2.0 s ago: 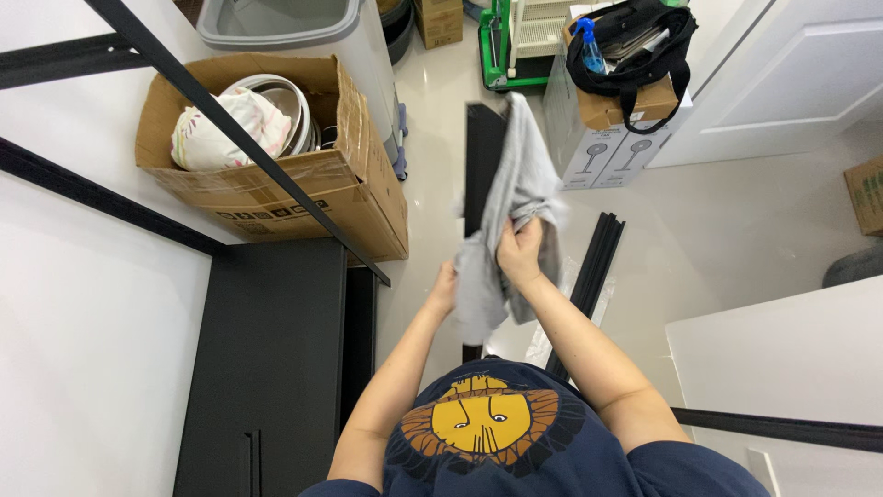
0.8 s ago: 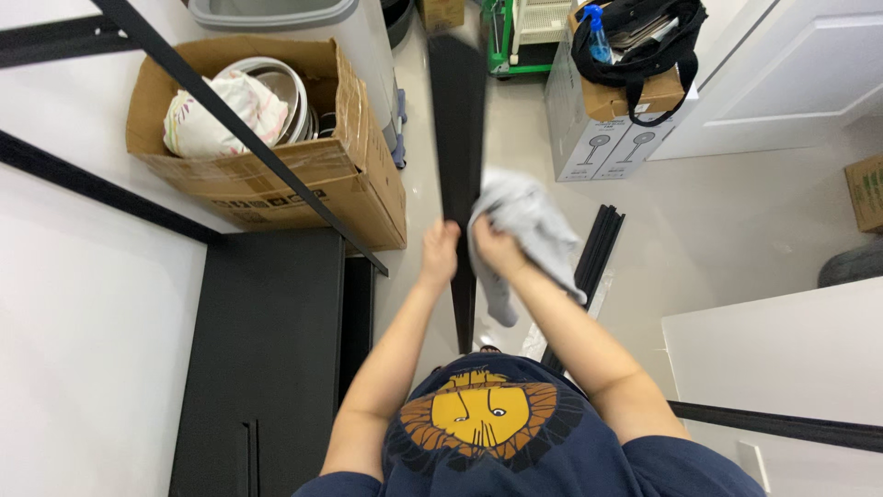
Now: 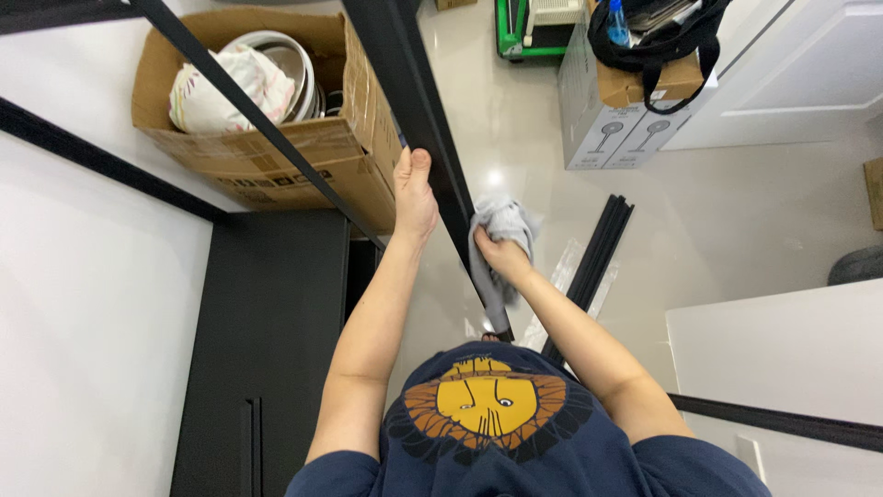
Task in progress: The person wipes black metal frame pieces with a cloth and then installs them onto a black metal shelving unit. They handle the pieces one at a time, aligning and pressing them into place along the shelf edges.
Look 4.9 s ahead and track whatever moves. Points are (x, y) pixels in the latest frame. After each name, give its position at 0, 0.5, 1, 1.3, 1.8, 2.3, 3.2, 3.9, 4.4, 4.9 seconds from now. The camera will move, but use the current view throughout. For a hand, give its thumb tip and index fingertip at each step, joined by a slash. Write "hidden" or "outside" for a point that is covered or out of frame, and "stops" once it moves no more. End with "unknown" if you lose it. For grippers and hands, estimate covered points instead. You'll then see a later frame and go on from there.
long black metal rail: (441, 173) (475, 137) (442, 156) (475, 161) (455, 143) (454, 141) (486, 135) (492, 137) (500, 132) (480, 117)
light grey cloth: (502, 242) (512, 191) (497, 248) (511, 220) (503, 253) (502, 225) (518, 257) (513, 256) (513, 272) (521, 251)
left hand: (420, 152)/(434, 162) (473, 175)/(480, 156) (420, 136)/(425, 116) (440, 156)/(478, 129) (415, 126)/(466, 102) (419, 102)/(462, 80) (461, 112)/(510, 101) (472, 152)/(522, 125) (468, 122)/(526, 107) (444, 87)/(505, 69)
right hand: (476, 228)/(476, 220) (485, 173)/(491, 147) (473, 239)/(472, 217) (486, 217)/(488, 189) (482, 249)/(481, 226) (482, 227)/(485, 201) (497, 242)/(499, 223) (495, 239)/(501, 213) (500, 261)/(503, 238) (495, 257)/(499, 236)

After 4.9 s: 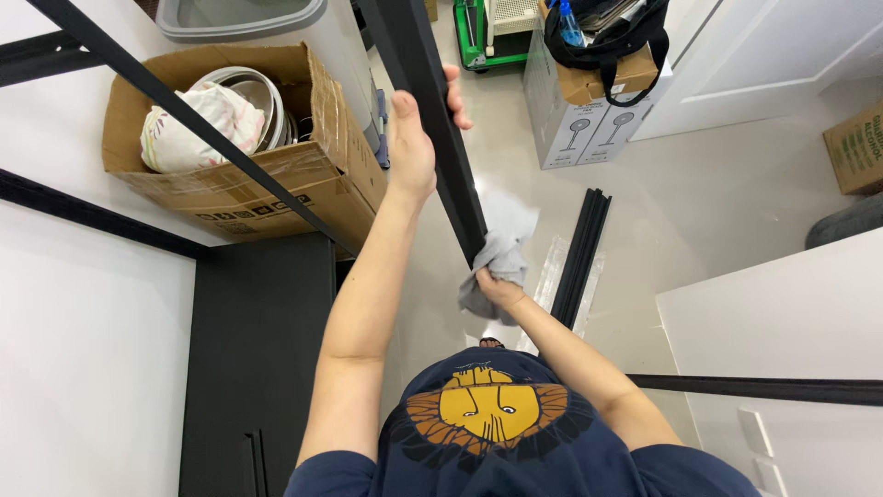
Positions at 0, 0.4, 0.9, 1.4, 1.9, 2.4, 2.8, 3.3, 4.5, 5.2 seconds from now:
long black metal rail: (437, 124) (460, 128) (454, 111) (430, 101) (398, 106) (459, 116) (474, 125) (447, 128) (467, 126) (463, 120)
light grey cloth: (502, 251) (499, 231) (502, 259) (505, 254) (535, 247) (491, 238) (508, 252) (535, 266) (489, 280) (484, 268)
left hand: (398, 99)/(456, 76) (443, 155)/(488, 141) (434, 125)/(483, 111) (403, 103)/(457, 87) (373, 111)/(428, 94) (453, 143)/(461, 123) (456, 103)/(449, 79) (432, 106)/(420, 85) (452, 113)/(439, 89) (450, 114)/(440, 91)
right hand: (477, 260)/(479, 239) (473, 221)/(473, 198) (481, 247)/(480, 233) (527, 236)/(510, 224) (551, 221)/(538, 212) (472, 233)/(482, 198) (481, 246)/(486, 215) (548, 243)/(551, 242) (486, 244)/(493, 243) (473, 199)/(479, 188)

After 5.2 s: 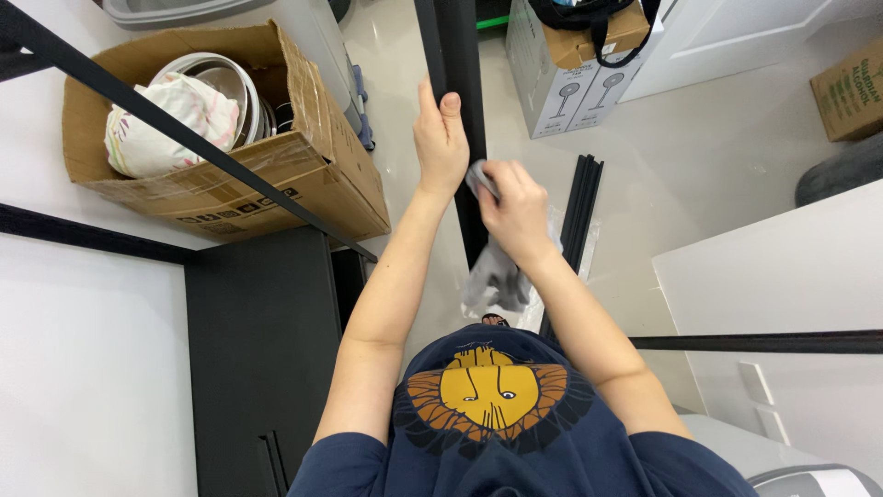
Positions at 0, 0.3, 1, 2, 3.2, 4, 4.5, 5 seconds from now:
long black metal rail: (464, 97) (462, 82) (463, 79) (431, 76) (471, 90) (470, 87) (463, 90) (479, 105)
light grey cloth: (497, 255) (493, 243) (491, 248) (497, 298) (489, 282) (525, 265) (514, 265) (509, 233)
left hand: (449, 91)/(435, 66) (450, 90)/(436, 65) (457, 94)/(443, 71) (411, 60)/(386, 31) (420, 45)/(480, 44) (440, 94)/(473, 75) (437, 104)/(468, 80) (462, 136)/(465, 109)
right hand: (480, 183)/(486, 170) (472, 183)/(468, 168) (485, 177)/(482, 169) (500, 279)/(480, 251) (494, 243)/(497, 208) (502, 225)/(503, 216) (495, 244)/(496, 233) (522, 189)/(546, 160)

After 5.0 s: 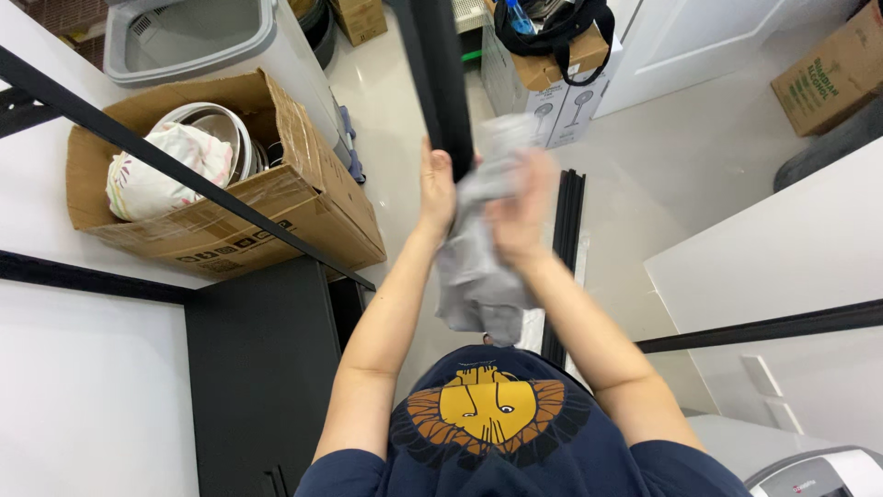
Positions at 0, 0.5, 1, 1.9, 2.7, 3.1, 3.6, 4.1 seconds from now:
long black metal rail: (450, 124) (467, 140) (448, 143) (475, 137) (476, 149) (477, 158) (494, 159) (499, 174)
light grey cloth: (486, 235) (487, 248) (488, 296) (490, 287) (479, 286) (520, 277) (490, 266) (511, 260)
left hand: (436, 153)/(438, 130) (450, 162)/(471, 148) (432, 153)/(455, 142) (462, 175)/(479, 157) (462, 166)/(476, 150) (463, 165)/(479, 150) (482, 190)/(488, 173) (482, 219)/(481, 203)
right hand: (493, 194)/(511, 164) (501, 207)/(508, 180) (474, 260)/(476, 235) (479, 225)/(494, 223) (468, 233)/(483, 229) (472, 244)/(487, 240) (490, 197)/(497, 191) (494, 198)/(500, 190)

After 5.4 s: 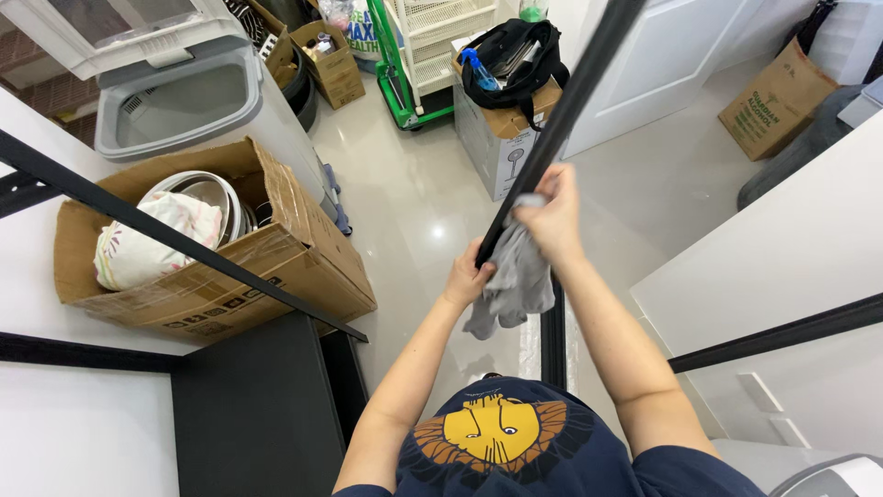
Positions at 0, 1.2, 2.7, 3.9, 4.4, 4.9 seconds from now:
long black metal rail: (497, 228) (488, 256) (437, 244) (454, 257) (456, 263) (459, 269)
light grey cloth: (515, 273) (524, 240) (466, 269) (469, 264) (458, 217) (460, 243)
left hand: (495, 259)/(488, 238) (483, 282)/(487, 261) (410, 222)/(434, 206) (432, 228)/(446, 210) stops
right hand: (516, 206)/(540, 176) (531, 168)/(555, 118) (468, 245)/(471, 229) (463, 256)/(469, 233) (450, 166)/(451, 156) (452, 214)/(451, 204)

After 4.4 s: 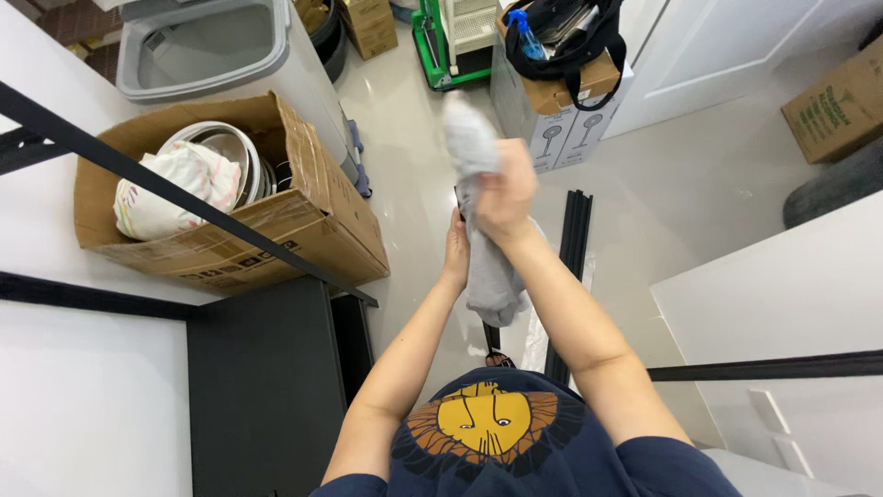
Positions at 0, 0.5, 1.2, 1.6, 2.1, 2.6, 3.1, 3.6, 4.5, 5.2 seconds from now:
long black metal rail: (476, 255) (478, 264) (481, 257) (481, 261) (476, 264) (472, 266) (420, 209) (366, 225) (237, 473) (298, 483)
light grey cloth: (487, 221) (485, 245) (513, 196) (483, 236) (533, 237) (537, 305) stops
left hand: (458, 219)/(464, 198) (457, 215)/(472, 200) (461, 215)/(468, 198) (458, 216)/(470, 198) (443, 217)/(457, 201) (437, 226)/(450, 212) (374, 287)/(383, 281) (412, 318)/(388, 310) (250, 471)/(240, 466) outside
right hand: (485, 163)/(487, 152) (480, 210)/(480, 200) (526, 169)/(533, 163) (491, 207)/(492, 195) (574, 183)/(581, 179) (475, 295)/(470, 274) (418, 206)/(431, 207) (347, 214)/(333, 202) (335, 454)/(293, 424) (365, 425)/(324, 436)

